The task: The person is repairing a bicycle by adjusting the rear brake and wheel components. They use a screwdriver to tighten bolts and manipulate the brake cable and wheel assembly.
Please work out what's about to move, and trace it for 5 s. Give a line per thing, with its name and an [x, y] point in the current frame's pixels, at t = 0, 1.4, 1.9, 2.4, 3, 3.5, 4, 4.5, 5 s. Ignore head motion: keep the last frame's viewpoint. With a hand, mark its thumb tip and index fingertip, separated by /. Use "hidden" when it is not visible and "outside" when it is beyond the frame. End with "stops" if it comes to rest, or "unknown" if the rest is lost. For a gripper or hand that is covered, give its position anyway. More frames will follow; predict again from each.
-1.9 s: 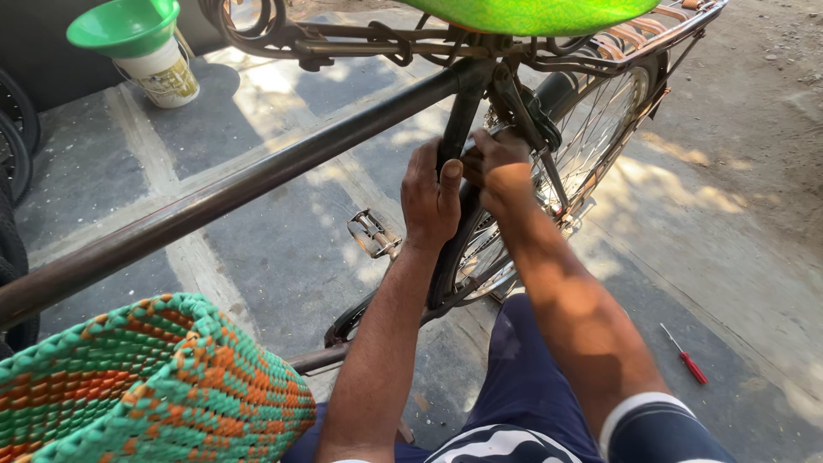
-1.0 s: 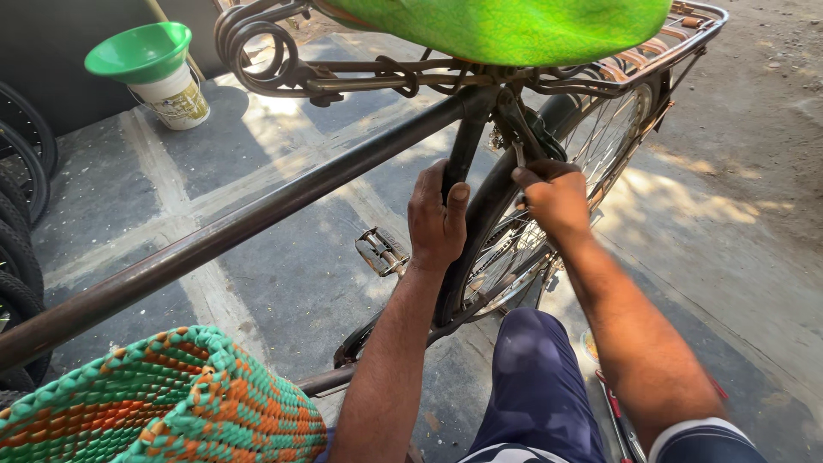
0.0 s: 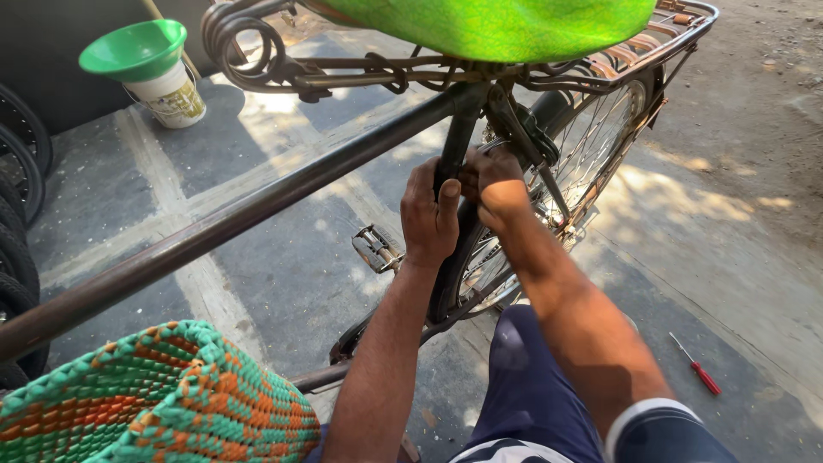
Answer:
small silver spanner: [489, 148] [486, 170] [509, 156] [481, 147] [495, 163] [489, 167] [507, 164] [476, 162] [475, 162]
right hand: [468, 149]/[464, 157] [479, 175]/[476, 183] [503, 174]/[498, 180] [462, 146]/[457, 159] [490, 168]/[485, 174] [482, 171]/[475, 178] [508, 176]/[501, 185] [471, 166]/[465, 170] [469, 161]/[465, 168]

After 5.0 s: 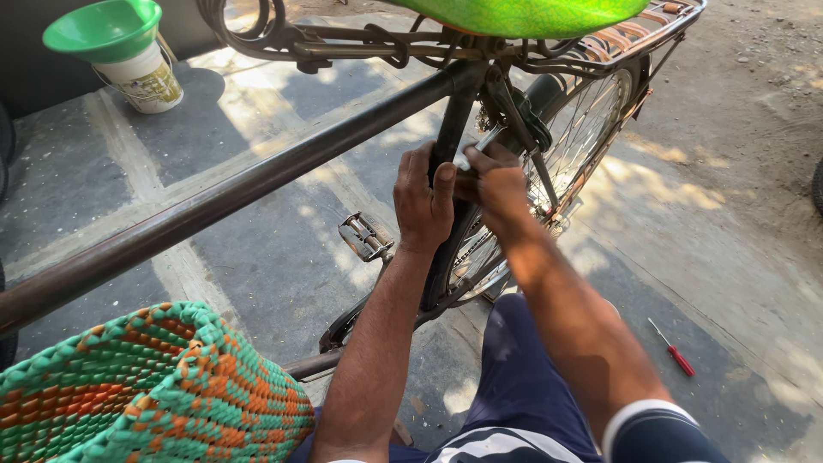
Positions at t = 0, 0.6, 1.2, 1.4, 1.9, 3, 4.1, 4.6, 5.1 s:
small silver spanner: [478, 148] [492, 151] [510, 148] [502, 142] hidden hidden hidden hidden hidden
red-handled screwdriver: [674, 351] [674, 351] [674, 351] [674, 351] [674, 351] hidden [538, 333] [546, 365] [582, 362]
left hand: [449, 166]/[439, 145] [447, 165]/[436, 143] [448, 165]/[440, 146] [455, 164]/[428, 145] [511, 130]/[507, 107] [546, 143]/[541, 133] unknown
right hand: [472, 147]/[468, 154] [486, 157]/[479, 158] [512, 161]/[505, 156] [501, 161]/[498, 155] [501, 154]/[508, 141] [581, 290]/[587, 299] [542, 343]/[543, 336] [541, 380]/[546, 370] unknown

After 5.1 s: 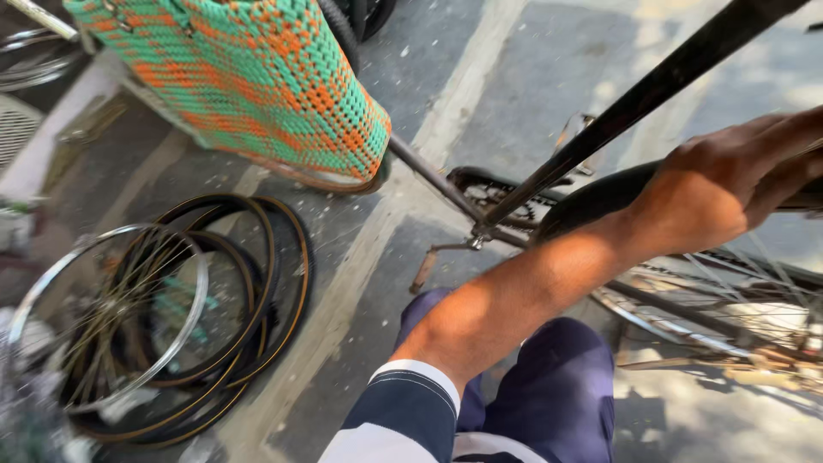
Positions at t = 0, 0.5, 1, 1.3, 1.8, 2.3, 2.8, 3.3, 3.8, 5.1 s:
red-handled screwdriver: [617, 455] outside [770, 306] outside [818, 238] [794, 207] [748, 196] [721, 193] [731, 199] [725, 199]
left hand: [799, 175]/[812, 125] [724, 146]/[763, 104] [726, 122]/[757, 86] [739, 132]/[750, 112] [693, 135]/[708, 93] [691, 146]/[698, 110] [706, 157]/[721, 109] [696, 157]/[711, 116] [699, 160]/[707, 120] [691, 158]/[700, 123]

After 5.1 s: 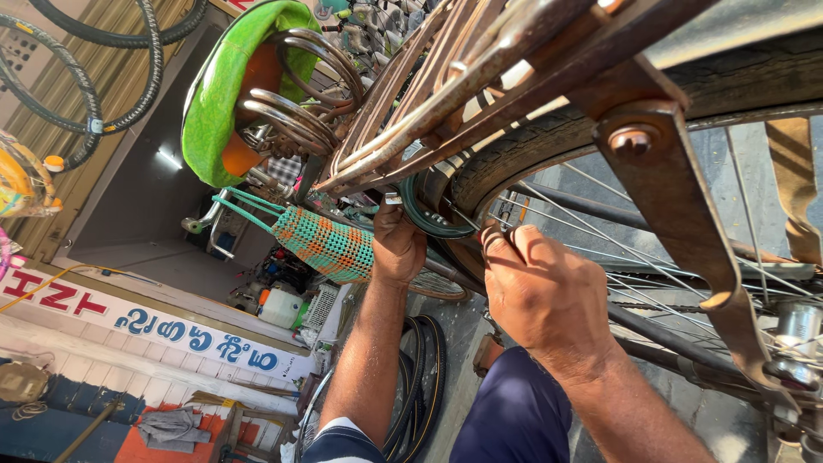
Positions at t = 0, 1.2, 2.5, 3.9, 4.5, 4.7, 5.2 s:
red-handled screwdriver: [484, 234] [509, 270] [528, 284] [474, 303] [473, 298] [486, 286] [489, 273]
left hand: [417, 209]/[414, 187] [402, 207]/[403, 190] [416, 225]/[419, 212] [421, 237]/[423, 208] [426, 246]/[416, 213] [435, 241]/[422, 194] [439, 220]/[419, 166]
right hand: [493, 251]/[494, 246] [497, 278]/[517, 266] [514, 294]/[536, 282] [477, 323]/[479, 293] [496, 330]/[482, 297] [504, 318]/[500, 299] [508, 316]/[500, 275]

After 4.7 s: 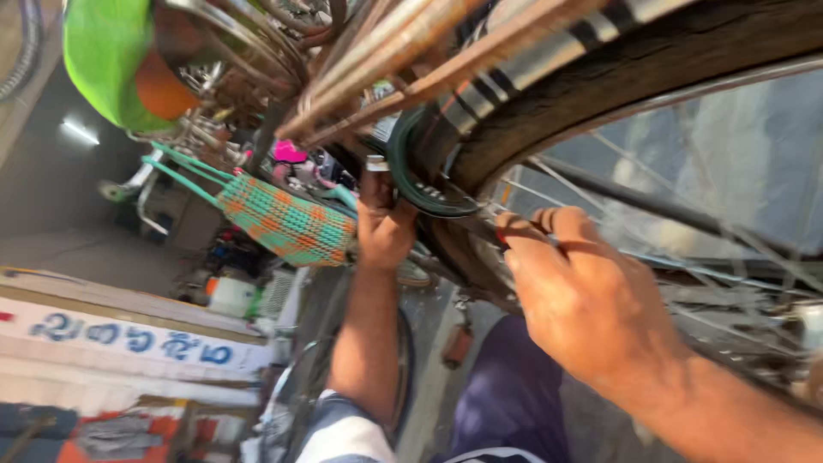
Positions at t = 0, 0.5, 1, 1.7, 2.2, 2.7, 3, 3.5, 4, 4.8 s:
red-handled screwdriver: [499, 230] [504, 212] [515, 224] [508, 240] [485, 238] [509, 260] [532, 285] [490, 259] [492, 246] [488, 251]
left hand: [416, 203]/[394, 153] [418, 179]/[387, 121] [426, 188]/[402, 131] [421, 209]/[396, 150] [415, 215]/[391, 165] [401, 219]/[380, 177] [399, 213]/[376, 169] [405, 213]/[384, 170] [410, 212]/[387, 170] [412, 225]/[388, 181]
right hand: [524, 261]/[517, 241] [528, 258]/[518, 212] [519, 247]/[529, 212] [524, 266]/[527, 235] [511, 273]/[508, 243] [528, 300]/[515, 266] [548, 322]/[538, 278] [511, 303]/[494, 256] [506, 284]/[503, 261] [493, 292]/[488, 256]

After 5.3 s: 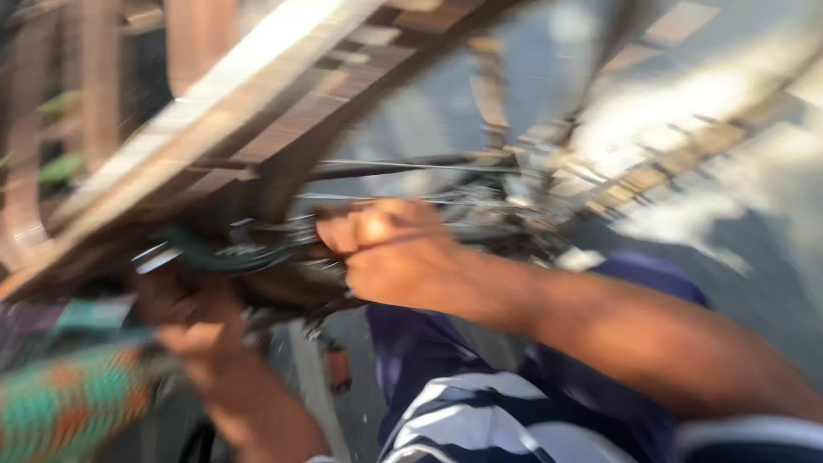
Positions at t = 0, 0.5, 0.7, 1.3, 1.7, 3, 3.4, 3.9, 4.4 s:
red-handled screwdriver: [318, 228] [377, 201] [405, 197] hidden hidden hidden hidden hidden hidden
left hand: [230, 246]/[164, 216] [242, 236]/[235, 210] [237, 242]/[231, 225] [235, 233]/[208, 204] [248, 209]/[227, 190] [261, 220]/[247, 194] [230, 239]/[196, 206] [247, 222]/[217, 196] [244, 232]/[212, 207]
right hand: [355, 252]/[358, 234] [374, 221]/[401, 220] [405, 212]/[404, 198] [365, 196]/[377, 190] [375, 189]/[404, 200] [364, 187]/[394, 200] [405, 163]/[418, 182] [404, 177]/[403, 190] [382, 179]/[410, 186]

